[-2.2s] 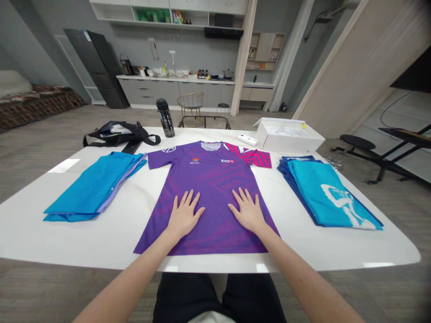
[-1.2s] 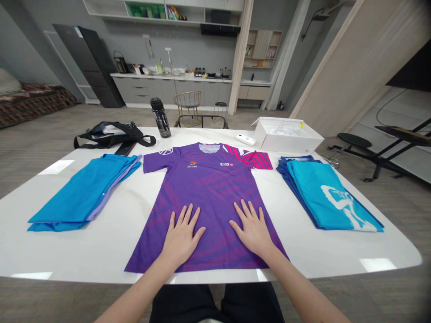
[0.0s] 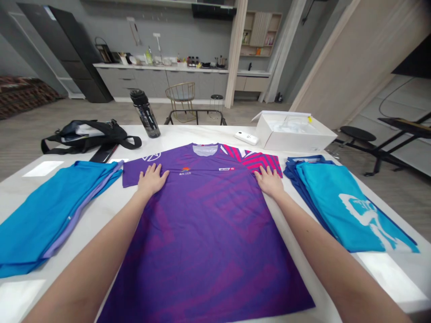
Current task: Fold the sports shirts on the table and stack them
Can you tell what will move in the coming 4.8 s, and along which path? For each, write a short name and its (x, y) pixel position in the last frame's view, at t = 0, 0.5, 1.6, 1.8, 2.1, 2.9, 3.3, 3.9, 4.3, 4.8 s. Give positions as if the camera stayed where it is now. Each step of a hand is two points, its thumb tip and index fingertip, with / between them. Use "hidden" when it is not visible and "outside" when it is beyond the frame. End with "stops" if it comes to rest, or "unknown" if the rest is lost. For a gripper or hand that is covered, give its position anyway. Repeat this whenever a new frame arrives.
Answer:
purple sports shirt: (205, 215) (207, 213) (209, 190) (210, 191) (215, 190) (197, 207) (197, 205) (194, 201) (191, 203) (197, 218)
left hand: (168, 171)/(160, 165) (180, 162)/(174, 156) (233, 146)/(234, 147) (233, 146)/(233, 147) (229, 137)/(231, 139) (195, 159)/(190, 163) (191, 162)/(186, 161) (181, 153)/(181, 152) (175, 152)/(174, 148) (211, 185)/(217, 179)
right hand: (255, 172)/(260, 166) (249, 159)/(252, 156) (278, 153)/(275, 155) (278, 153)/(278, 154) (269, 141)/(271, 144) (216, 146)/(212, 141) (209, 145)/(209, 144) (219, 139)/(219, 139) (223, 143)/(222, 141) (218, 185)/(219, 186)

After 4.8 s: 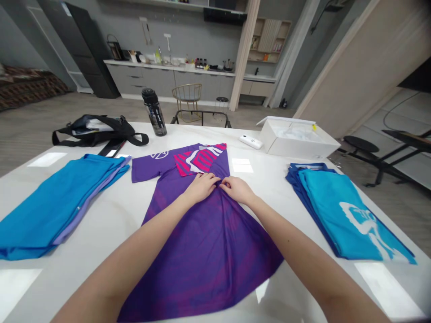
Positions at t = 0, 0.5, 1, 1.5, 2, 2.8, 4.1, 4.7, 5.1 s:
purple sports shirt: (201, 215) (196, 215) (188, 223) (188, 231) (191, 229) (187, 229) (185, 229) (187, 217) (190, 217)
left hand: (214, 185)/(221, 180) (232, 212)/(241, 209) (246, 253)/(248, 248) (246, 265)/(255, 265) (211, 289)/(217, 284) (198, 307)/(210, 299) (194, 322)/(198, 315) (205, 247)/(207, 242) (198, 186)/(202, 187)
right hand: (221, 186)/(223, 187) (241, 226)/(244, 221) (257, 261)/(259, 259) (261, 279)/(261, 273) (264, 304)/(253, 298) (254, 317)/(242, 308) outside/(234, 321) (224, 222)/(221, 219) (224, 187)/(224, 186)

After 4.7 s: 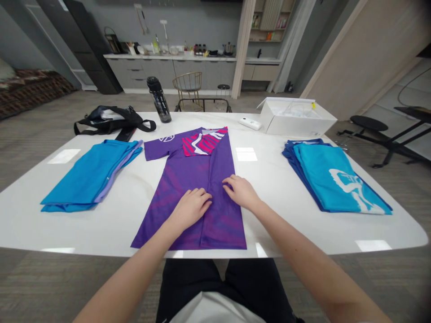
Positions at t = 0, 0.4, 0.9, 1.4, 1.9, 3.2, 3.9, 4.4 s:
purple sports shirt: (194, 182) (197, 186) (200, 181) (200, 180) (198, 181) (203, 172) (206, 177) (211, 177)
left hand: (210, 202)/(211, 200) (202, 161)/(205, 163) (196, 136)/(192, 137) (192, 135)/(189, 136) (173, 136)/(171, 136) (208, 112)/(209, 112) (195, 135)/(196, 135) (203, 127)/(201, 128)
right hand: (225, 186)/(223, 185) (225, 161)/(225, 162) (225, 132)/(223, 130) (226, 129)/(226, 130) (216, 128)/(215, 128) unknown

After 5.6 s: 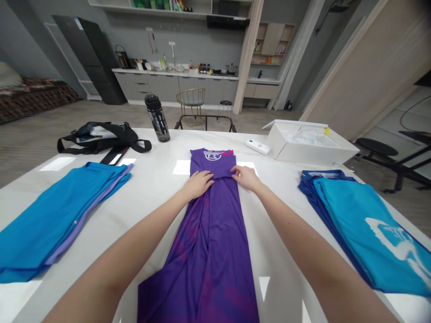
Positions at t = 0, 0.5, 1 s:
left hand: (213, 181)/(214, 175) (209, 190)/(210, 179) (204, 217)/(205, 211)
right hand: (233, 176)/(231, 173) (235, 180)/(233, 178) (214, 215)/(212, 208)

